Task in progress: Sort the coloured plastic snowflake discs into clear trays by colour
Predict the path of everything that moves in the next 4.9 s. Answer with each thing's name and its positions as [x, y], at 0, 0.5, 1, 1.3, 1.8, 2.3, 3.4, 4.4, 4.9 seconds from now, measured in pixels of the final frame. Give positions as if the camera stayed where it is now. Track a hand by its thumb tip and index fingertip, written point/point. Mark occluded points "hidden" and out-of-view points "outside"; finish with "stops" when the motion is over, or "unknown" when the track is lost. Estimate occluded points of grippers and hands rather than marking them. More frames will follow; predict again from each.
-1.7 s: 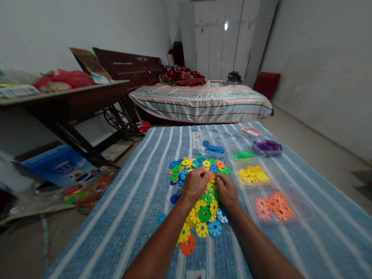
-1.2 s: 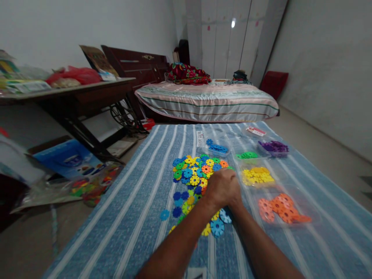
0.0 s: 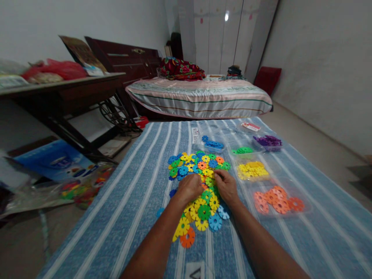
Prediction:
orange snowflake disc: [205, 187] [205, 188] [204, 189] [203, 190] [201, 193] [248, 177] [279, 188] stops
left hand: [200, 188]/[200, 189] [202, 190]/[201, 190] [202, 192]/[204, 189] [201, 193]/[203, 189] [201, 191]/[198, 192] [234, 175]/[235, 175] [209, 187]/[204, 191] [210, 171]/[208, 175] [212, 192]/[209, 190]

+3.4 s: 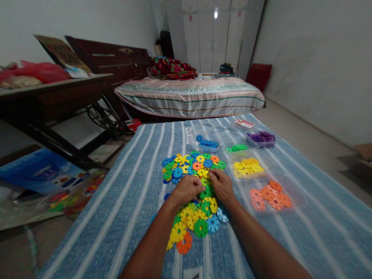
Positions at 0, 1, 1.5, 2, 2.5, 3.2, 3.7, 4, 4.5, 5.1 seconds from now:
blue snowflake disc: hidden hidden hidden [194, 179] [214, 144] hidden hidden hidden hidden hidden
green snowflake disc: hidden hidden hidden hidden hidden hidden [207, 208] [199, 191] [241, 146] [241, 146]
left hand: [204, 189]/[200, 194] [205, 172]/[203, 177] [208, 194]/[205, 192] [204, 173]/[197, 176] [217, 137]/[215, 140] [202, 194]/[199, 197] [203, 208]/[198, 210] [200, 190]/[192, 193] [221, 143]/[218, 142] [209, 201]/[205, 201]
right hand: [211, 174]/[207, 174] [211, 172]/[207, 177] [212, 170]/[210, 180] [212, 169]/[213, 180] [211, 169]/[211, 180] [212, 171]/[211, 180] [212, 171]/[210, 180] [211, 171]/[211, 181] [211, 170]/[213, 181] [211, 171]/[209, 180]

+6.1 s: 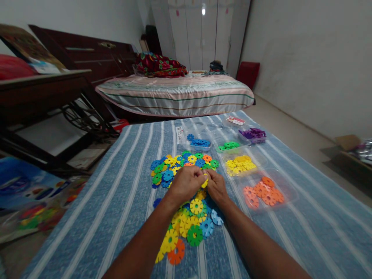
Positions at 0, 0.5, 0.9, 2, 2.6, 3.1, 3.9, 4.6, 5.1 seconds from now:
yellow snowflake disc: [204, 182] [239, 162] hidden hidden hidden hidden hidden hidden hidden
yellow snowflake disc: hidden hidden [197, 206] [194, 202] [202, 191] [241, 164] hidden hidden hidden
yellow snowflake disc: hidden hidden hidden hidden hidden hidden [193, 223] [194, 206] [241, 164]
left hand: [205, 177]/[201, 183] [215, 159]/[215, 162] [196, 202]/[193, 203] [192, 201]/[187, 204] [199, 190]/[195, 195] [211, 169]/[213, 171] [190, 225]/[189, 229] [195, 204]/[189, 208] [215, 176]/[214, 173]

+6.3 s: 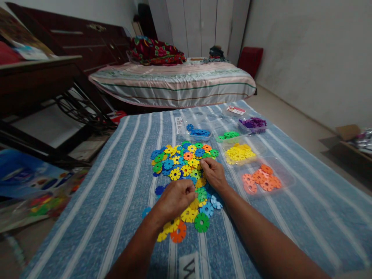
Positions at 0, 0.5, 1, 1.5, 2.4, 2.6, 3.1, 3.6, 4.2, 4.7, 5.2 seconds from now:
yellow snowflake disc: [194, 203] [195, 204] [226, 152] [238, 153] hidden hidden hidden hidden hidden hidden hidden
left hand: [195, 195]/[191, 200] [193, 205]/[190, 207] [223, 157]/[220, 157] [190, 180]/[188, 181] [177, 195]/[178, 196] stops

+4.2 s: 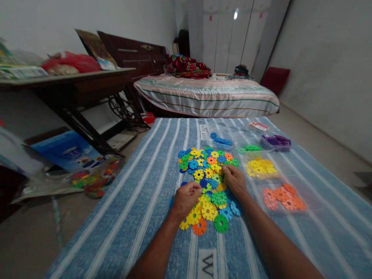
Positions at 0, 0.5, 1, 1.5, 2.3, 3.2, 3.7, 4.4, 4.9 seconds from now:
yellow snowflake disc: hidden hidden hidden hidden hidden hidden [207, 204] [210, 206] [262, 161]
left hand: [202, 191]/[201, 192] [201, 192]/[201, 193] [201, 192]/[201, 193] [202, 192]/[201, 192] [203, 191]/[202, 192] [208, 215]/[208, 212] [209, 218]/[211, 211] [213, 200]/[208, 202] [240, 160]/[242, 161]

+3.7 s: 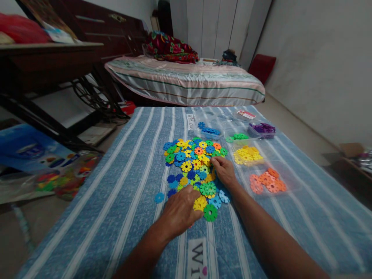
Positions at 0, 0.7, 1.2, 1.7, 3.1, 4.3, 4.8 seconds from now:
yellow snowflake disc: [195, 197] [198, 199] [249, 150] [254, 150] [254, 150] hidden hidden
yellow snowflake disc: hidden hidden hidden [191, 195] [205, 176] [212, 178] [250, 152]
left hand: [197, 210]/[199, 203] [200, 193]/[195, 195] [228, 151]/[229, 151] [189, 199]/[188, 196] [205, 175]/[204, 177] [213, 177]/[206, 180] [215, 168]/[214, 172]

